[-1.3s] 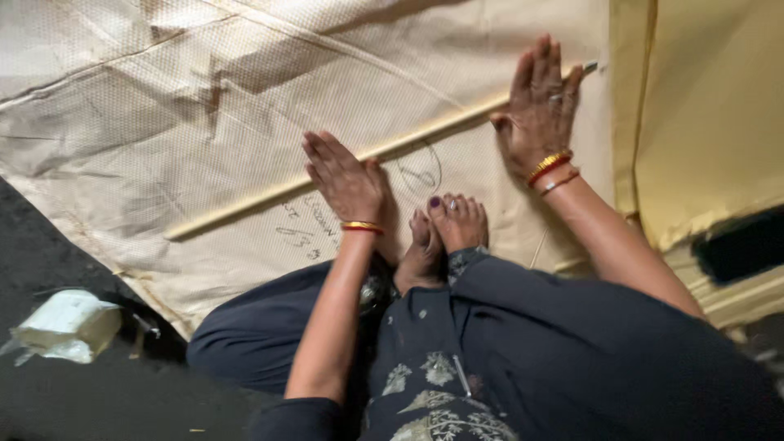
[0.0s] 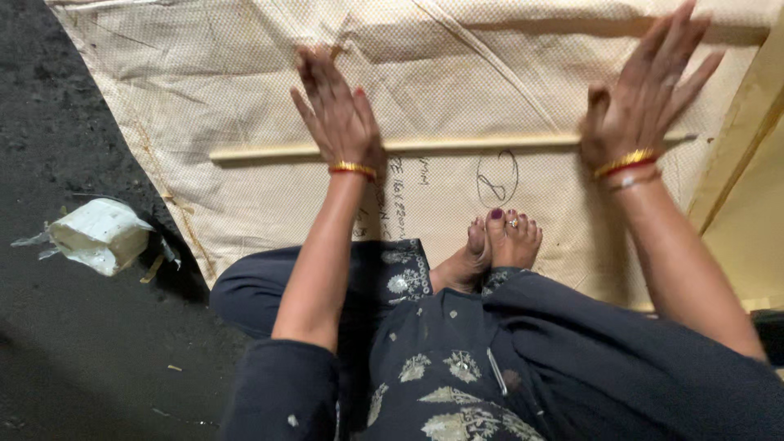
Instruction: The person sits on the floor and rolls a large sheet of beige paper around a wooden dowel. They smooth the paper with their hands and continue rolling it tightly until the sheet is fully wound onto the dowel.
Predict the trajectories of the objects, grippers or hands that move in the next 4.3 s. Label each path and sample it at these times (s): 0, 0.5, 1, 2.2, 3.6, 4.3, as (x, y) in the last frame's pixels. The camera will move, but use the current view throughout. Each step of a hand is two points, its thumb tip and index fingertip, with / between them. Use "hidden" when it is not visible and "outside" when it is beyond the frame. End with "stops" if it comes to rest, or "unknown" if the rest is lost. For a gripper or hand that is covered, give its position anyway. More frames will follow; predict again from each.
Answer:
rolled beige paper tube: (451, 146) (446, 170) (464, 109) (463, 85) (430, 132) (436, 72)
left hand: (357, 81)/(315, 46) (341, 167)/(300, 140) (260, 57)/(205, 31) (277, 3)/outside (294, 103)/(246, 80) outside
right hand: (595, 88)/(668, 22) (569, 178)/(618, 132) (613, 54)/outside outside (581, 111)/(640, 60) (533, 8)/outside

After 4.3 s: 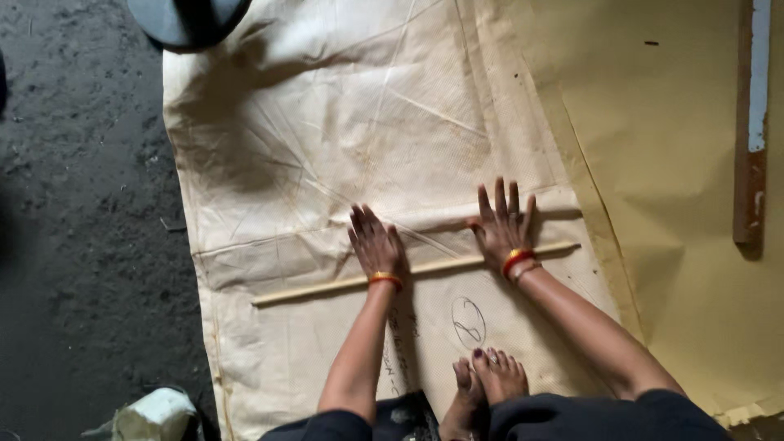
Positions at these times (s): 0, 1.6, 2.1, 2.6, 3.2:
rolled beige paper tube: (419, 269) (439, 302) (579, 310) (523, 328) (473, 373)
left hand: (393, 223)/(362, 205) (445, 298)/(437, 296) (567, 322)/(551, 315) (485, 357)/(458, 333) outside
right hand: (470, 226)/(483, 187) (589, 249)/(629, 219) unknown

